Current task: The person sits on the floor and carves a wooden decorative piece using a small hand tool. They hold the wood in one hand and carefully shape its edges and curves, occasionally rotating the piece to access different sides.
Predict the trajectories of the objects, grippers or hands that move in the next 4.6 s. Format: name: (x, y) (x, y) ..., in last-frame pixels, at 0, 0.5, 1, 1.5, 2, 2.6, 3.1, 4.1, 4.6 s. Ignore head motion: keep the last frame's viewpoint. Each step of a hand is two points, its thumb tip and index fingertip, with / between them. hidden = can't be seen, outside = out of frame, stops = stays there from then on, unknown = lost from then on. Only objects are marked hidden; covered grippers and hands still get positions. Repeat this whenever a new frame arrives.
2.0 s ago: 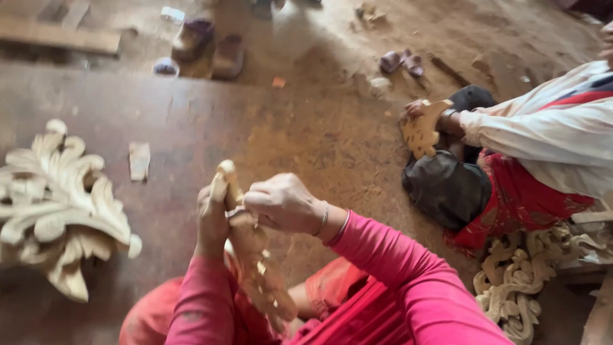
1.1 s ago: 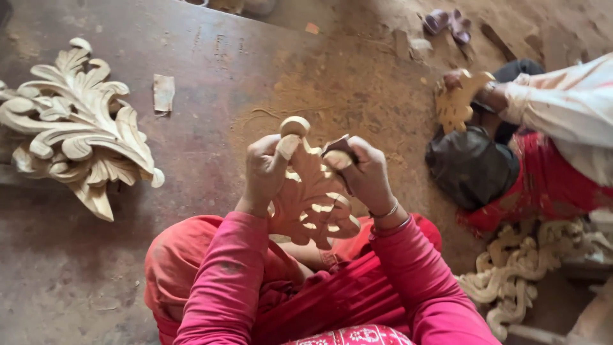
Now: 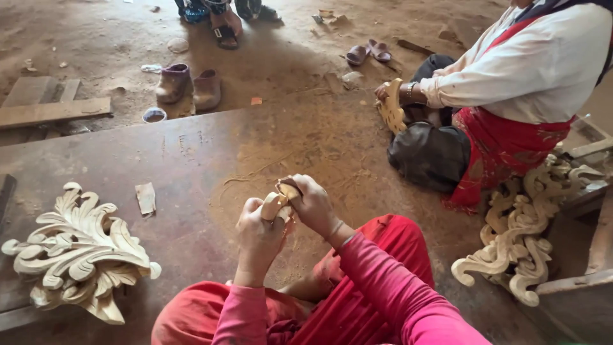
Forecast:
carved wooden openwork ornament: (277, 205) (283, 210) (296, 214) (303, 216) (294, 222) (311, 228) (304, 232) (297, 245) (286, 261)
folded dark brown sandpaper: (288, 186) (292, 189) (295, 189) (309, 195) (307, 206) (312, 203) (317, 214) (332, 228) (320, 235)
left hand: (288, 210)/(284, 200) (288, 218)/(288, 207) (304, 218)/(298, 212) (311, 224)/(308, 211) (301, 230)/(300, 217) (311, 239)/(316, 224) (313, 237)/(311, 226) (288, 259)/(283, 252) (278, 277)/(271, 268)
right hand: (284, 185)/(283, 180) (290, 190)/(284, 184) (298, 198)/(293, 196) (309, 200)/(301, 194) (303, 200)/(298, 194) (310, 211)/(305, 208) (313, 208)/(304, 201) (331, 216)/(322, 209) (314, 231)/(308, 227)

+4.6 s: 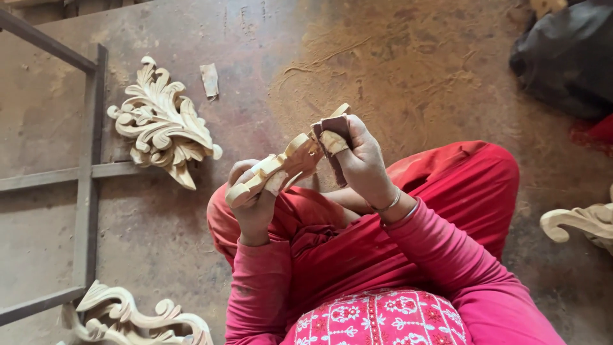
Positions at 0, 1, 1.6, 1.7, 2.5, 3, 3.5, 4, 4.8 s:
carved wooden openwork ornament: (292, 161) (295, 149) (297, 140) (300, 131) (324, 128) (326, 128) (327, 130) (324, 139) (316, 136)
folded dark brown sandpaper: (333, 142) (325, 140) (306, 114) (310, 109) (336, 86) (332, 88) (333, 81) (335, 77) (323, 88)
left hand: (281, 175)/(273, 165) (282, 159)/(280, 150) (301, 152)/(299, 139) (301, 145)/(301, 129) (333, 133)/(329, 121) (332, 135)/(331, 122) (329, 140)/(329, 127) (324, 149)/(324, 133) (323, 144)/(322, 132)
right hand: (327, 136)/(322, 130) (319, 143)/(318, 134) (301, 125)/(297, 115) (306, 118)/(306, 107) (329, 87)/(336, 76) (328, 87)/(339, 77) (330, 83)/(342, 76) (326, 87)/(334, 84) (324, 88)/(329, 76)

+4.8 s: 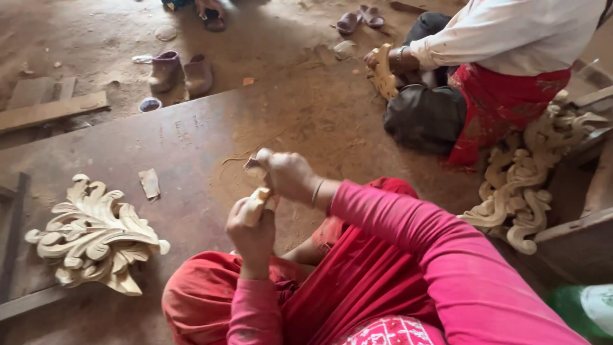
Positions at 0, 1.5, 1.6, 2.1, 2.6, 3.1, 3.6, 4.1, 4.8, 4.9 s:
carved wooden openwork ornament: (258, 202) (267, 204) (260, 209) (261, 204) (264, 191) (275, 189) (287, 188) (289, 189) (289, 194) (280, 197)
folded dark brown sandpaper: (256, 166) (268, 158) (258, 166) (260, 170) (265, 157) (269, 158) (284, 160) (296, 168) (281, 165) (277, 163)
left hand: (265, 207)/(262, 197) (266, 216)/(264, 204) (264, 217)/(260, 206) (264, 210)/(264, 204) (268, 198)/(269, 187) (280, 193)/(279, 181) (293, 189)/(292, 181) (298, 192)/(294, 185) (293, 199)/(291, 189) (283, 204)/(283, 193)
right hand: (256, 165)/(259, 157) (263, 159)/(266, 161) (258, 165)/(261, 160) (254, 173)/(258, 164) (271, 168)/(264, 161) (276, 165)/(273, 156) (287, 162)/(283, 158) (297, 167)/(296, 166) (286, 175)/(287, 171) (273, 161)/(272, 160)

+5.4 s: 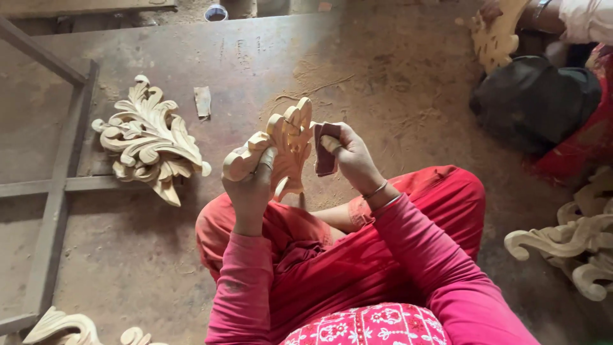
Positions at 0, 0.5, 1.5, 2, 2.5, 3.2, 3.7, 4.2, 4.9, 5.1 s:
carved wooden openwork ornament: (283, 149) (300, 132) (311, 136) (312, 150) (309, 138) (310, 133) (327, 137) (326, 126) (301, 127) (303, 127)
folded dark brown sandpaper: (326, 149) (309, 108) (323, 104) (326, 105) (333, 104) (324, 89) (347, 100) (340, 104) (314, 100) (318, 88)
left hand: (272, 150)/(268, 146) (293, 141)/(296, 126) (317, 147)/(323, 126) (316, 159)/(318, 144) (311, 146)/(308, 139) (320, 134)/(318, 124) (331, 143)/(328, 135) (330, 128)/(330, 118) (306, 132)/(306, 124) (309, 130)/(308, 122)
right hand: (325, 139)/(320, 133) (303, 112)/(298, 103) (321, 109)/(320, 96) (323, 99)/(320, 96) (326, 105)/(329, 100) (318, 86)/(325, 83) (341, 100)/(349, 99) (338, 108)/(341, 99) (311, 96)/(318, 93) (312, 91)/(322, 91)

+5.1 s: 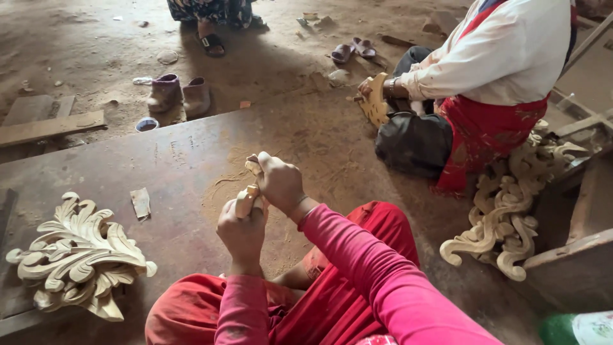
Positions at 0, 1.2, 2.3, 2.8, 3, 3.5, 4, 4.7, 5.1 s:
carved wooden openwork ornament: (248, 197) (254, 192) (234, 196) (245, 192) (243, 191) (244, 196) (249, 196) (245, 199) (246, 201)
folded dark brown sandpaper: (254, 164) (257, 160) (236, 175) (249, 160) (252, 173) (250, 163) (278, 184) (271, 184) (257, 190)
left hand: (254, 199)/(252, 193) (260, 193)/(256, 186) (239, 195)/(233, 197) (250, 196)/(246, 193) (247, 195)/(244, 192) (251, 199)/(246, 197) (246, 201)/(237, 198) (240, 205)/(238, 193) (247, 202)/(237, 200)
right hand: (249, 167)/(258, 165) (256, 166)/(264, 164) (239, 170)/(244, 165) (253, 168)/(256, 162) (250, 169)/(256, 162) (248, 166)/(255, 162) (281, 168)/(270, 169) (269, 169)/(266, 161) (260, 172)/(252, 159)

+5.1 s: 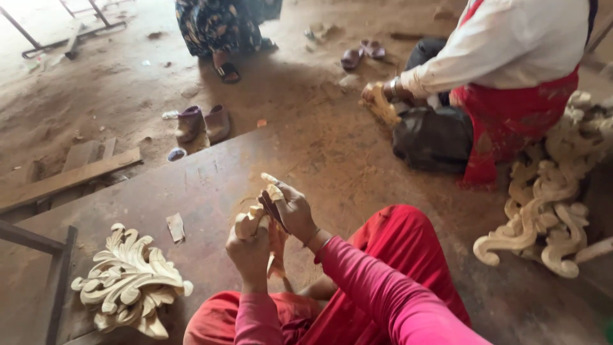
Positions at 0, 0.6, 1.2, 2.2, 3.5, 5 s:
carved wooden openwork ornament: (262, 218) (266, 229) (274, 229) (272, 227) (269, 213) (257, 211)
folded dark brown sandpaper: (272, 206) (267, 204) (274, 197) (281, 207) (275, 189) (265, 190)
left hand: (264, 219)/(254, 218) (261, 224)/(250, 224) (270, 215)/(263, 211) (274, 222)/(266, 220) (271, 218)/(268, 213) (261, 214)/(257, 213)
right hand: (272, 189)/(264, 177) (270, 192)/(263, 181) (280, 193)/(279, 183) (280, 192)/(281, 190) (270, 187)/(278, 193) (258, 186)/(269, 190)

